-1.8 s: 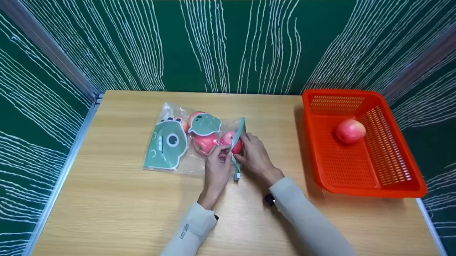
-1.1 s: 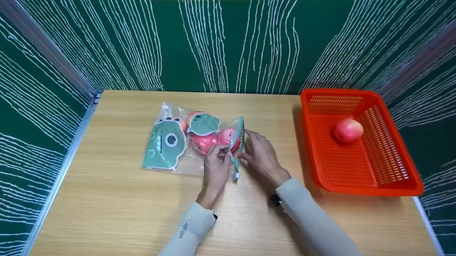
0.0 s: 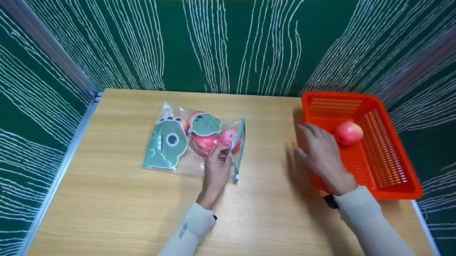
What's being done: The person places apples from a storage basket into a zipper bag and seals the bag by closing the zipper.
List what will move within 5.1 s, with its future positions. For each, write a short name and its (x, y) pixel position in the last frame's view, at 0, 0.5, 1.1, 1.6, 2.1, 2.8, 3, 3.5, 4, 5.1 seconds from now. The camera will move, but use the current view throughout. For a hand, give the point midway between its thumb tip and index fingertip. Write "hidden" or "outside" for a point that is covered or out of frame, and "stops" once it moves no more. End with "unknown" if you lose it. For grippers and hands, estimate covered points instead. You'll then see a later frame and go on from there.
right hand: (304, 138) (326, 136) (344, 132) (351, 132) (353, 131) (352, 131) (355, 132) (361, 135) (359, 137) (349, 130)

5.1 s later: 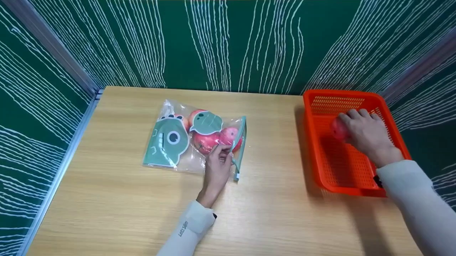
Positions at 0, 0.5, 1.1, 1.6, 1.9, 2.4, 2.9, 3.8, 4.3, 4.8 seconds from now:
red apple: (344, 128) (333, 122) (310, 124) (291, 131) (280, 137) (263, 146) (253, 154) (245, 157) (241, 155) (237, 154)
right hand: (351, 129) (343, 124) (320, 124) (300, 132) (289, 138) (272, 148) (263, 156) (254, 157) (250, 154) (245, 151)

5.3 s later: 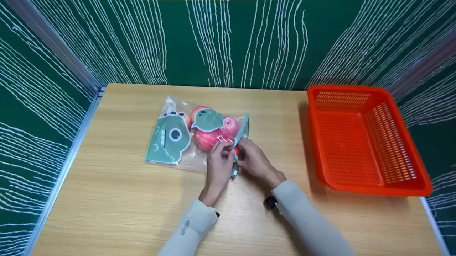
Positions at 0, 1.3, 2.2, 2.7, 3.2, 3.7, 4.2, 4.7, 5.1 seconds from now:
left hand: (243, 147) (243, 147) (243, 148) (244, 148) (244, 150) (237, 163) (239, 172) stops
right hand: (240, 147) (260, 135) (256, 115) (255, 115) (257, 116) stops

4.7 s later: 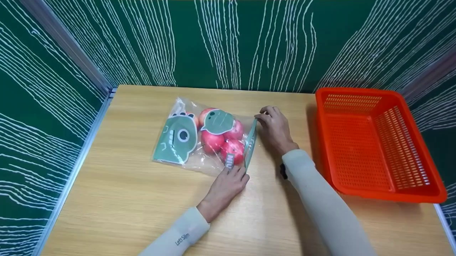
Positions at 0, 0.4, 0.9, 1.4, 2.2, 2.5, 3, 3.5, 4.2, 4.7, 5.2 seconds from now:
clear zipper bag with green dinosaur print: (207, 139) (207, 139) (206, 139) (206, 138) (207, 138) (209, 138) (212, 137) (215, 136) (221, 133) (226, 131) (230, 130)
red apple: (232, 152) (232, 152) (232, 152) (232, 152) (232, 152) (233, 155) (232, 155) (231, 149) (232, 142) (234, 139) (235, 137)
pinkish red apple: (232, 130) (232, 130) (232, 130) (232, 130) (232, 130) (235, 132) (237, 132) (240, 129) (247, 124) (252, 124) (257, 124)
left hand: (249, 175) (248, 174) (245, 174) (245, 172) (243, 167) (240, 167) (237, 164) (233, 162) (225, 155) (221, 149) (218, 144)
right hand: (266, 116) (266, 116) (267, 117) (267, 118) (269, 118) (273, 117) (277, 119) (280, 117) (287, 116) (293, 116) (300, 117)

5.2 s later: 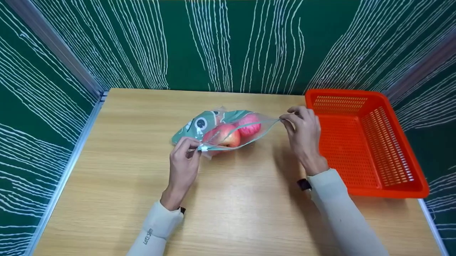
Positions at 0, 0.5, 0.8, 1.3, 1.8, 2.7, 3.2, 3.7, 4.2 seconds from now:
clear zipper bag with green dinosaur print: (222, 132) (229, 131) (232, 130) (236, 130) (239, 129) (247, 129) (249, 129) (255, 129) (256, 129)
red apple: (227, 137) (228, 135) (224, 138) (218, 139) (220, 138) (229, 139) (233, 140) (240, 143) (240, 144)
pinkish red apple: (249, 125) (251, 126) (251, 127) (251, 127) (256, 127) (267, 129) (270, 129) (275, 130) (276, 131)
left hand: (211, 145) (210, 141) (208, 138) (205, 134) (206, 129) (209, 117) (209, 112) (214, 109) (214, 110)
right hand: (290, 117) (297, 115) (299, 114) (303, 112) (309, 109) (325, 101) (330, 99) (336, 96) (336, 95)

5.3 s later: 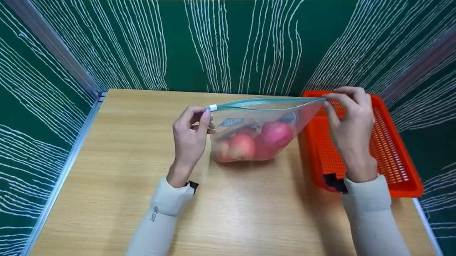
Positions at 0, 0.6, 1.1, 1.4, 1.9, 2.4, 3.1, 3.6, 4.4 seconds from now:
pinkish red apple: (276, 134) (277, 137) (277, 139) (278, 136) (283, 139) (282, 140) (284, 141) (287, 139) hidden
right hand: (332, 98) (333, 100) (322, 105) (275, 111) (233, 108) (226, 107) (228, 106) (237, 105) (255, 103)

